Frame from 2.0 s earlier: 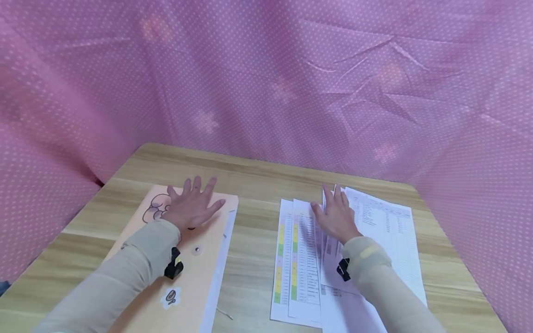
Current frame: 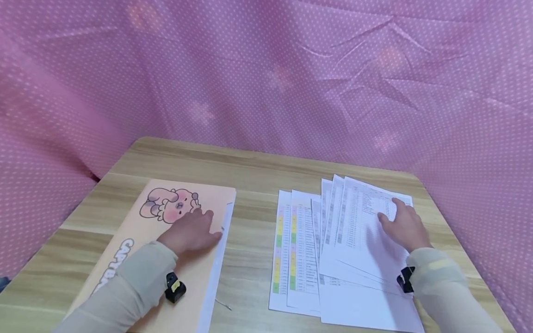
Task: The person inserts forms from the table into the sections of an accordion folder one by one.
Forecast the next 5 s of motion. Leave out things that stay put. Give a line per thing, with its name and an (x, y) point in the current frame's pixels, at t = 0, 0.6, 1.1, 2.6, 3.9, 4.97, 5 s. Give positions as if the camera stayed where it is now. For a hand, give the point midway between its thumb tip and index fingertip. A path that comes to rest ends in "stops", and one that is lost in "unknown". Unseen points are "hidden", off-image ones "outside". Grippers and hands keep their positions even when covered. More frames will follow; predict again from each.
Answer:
peach accordion folder with cartoon capybara: (158, 237) (158, 237) (158, 237) (158, 237) (159, 240) (178, 255) (178, 256)
white printed form with a short list: (373, 229) (373, 229) (373, 229) (376, 228) (377, 228) (379, 220) (378, 220)
left hand: (212, 225) (211, 232) (209, 237) (209, 237) (208, 231) (202, 232) (202, 232)
right hand: (382, 206) (409, 223) (416, 235) (406, 254) (415, 234) (412, 228) (412, 229)

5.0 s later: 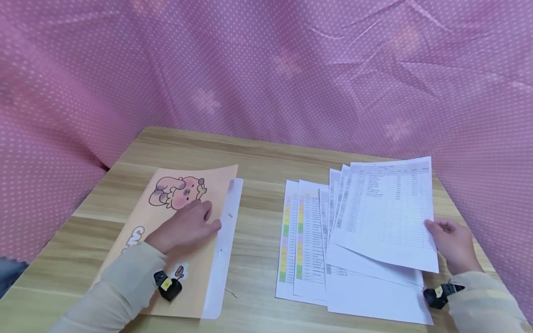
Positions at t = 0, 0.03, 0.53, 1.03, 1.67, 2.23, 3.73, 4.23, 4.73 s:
peach accordion folder with cartoon capybara: (177, 252) (176, 252) (176, 249) (173, 243) (172, 241) stops
white printed form with a short list: (389, 213) (388, 213) (390, 207) (392, 204) (387, 202) (373, 205) (311, 227) (295, 233) (279, 236)
left hand: (208, 222) (208, 222) (204, 218) (200, 215) (195, 212) (195, 209) stops
right hand: (424, 221) (424, 221) (424, 219) (423, 216) (419, 215) (406, 218) (349, 228) (333, 230) (316, 230)

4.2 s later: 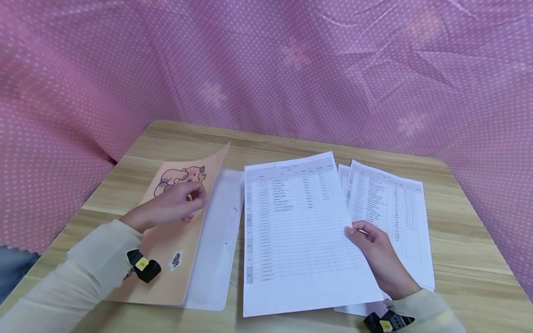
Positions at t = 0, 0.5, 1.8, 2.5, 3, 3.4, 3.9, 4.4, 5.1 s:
white printed form with a short list: (301, 231) (284, 233) (256, 222) (249, 222) (240, 224) (234, 226) (227, 226) (227, 223) (223, 224)
right hand: (341, 229) (324, 229) (292, 221) (284, 222) (270, 223) (256, 224) (242, 224) (244, 223) (238, 224)

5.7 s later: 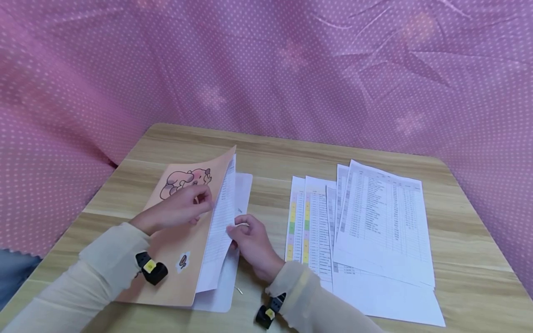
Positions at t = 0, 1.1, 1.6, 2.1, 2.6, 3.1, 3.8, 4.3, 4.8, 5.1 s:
white printed form with a short list: (218, 225) (208, 242) (207, 242) (207, 242) (213, 231) stops
right hand: (226, 226) (210, 224) (207, 224) (209, 223) (236, 223) (312, 209) (392, 207) (424, 222) (423, 228) (421, 232)

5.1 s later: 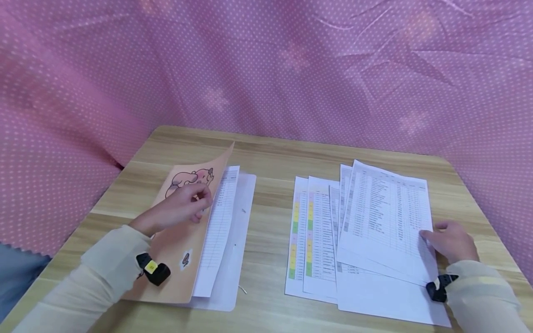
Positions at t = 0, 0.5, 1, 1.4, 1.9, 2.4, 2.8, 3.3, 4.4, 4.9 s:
white printed form with a long list: (389, 220) (389, 218) (382, 215) (377, 207) (375, 197) (366, 198) (355, 203) (339, 207) (309, 228) (297, 229)
right hand: (425, 231) (426, 229) (421, 218) (415, 209) (412, 204) (403, 204) (393, 205) (377, 206) (342, 216) (330, 216)

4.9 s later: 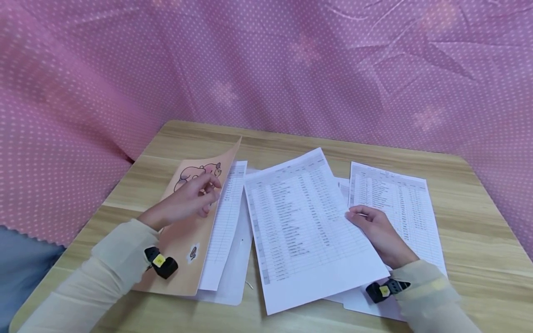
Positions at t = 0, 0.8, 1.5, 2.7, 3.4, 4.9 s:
white printed form with a long list: (306, 227) (287, 221) (276, 218) (260, 219) (250, 223) (238, 219)
right hand: (339, 214) (323, 210) (309, 208) (282, 214) (259, 220) (235, 217)

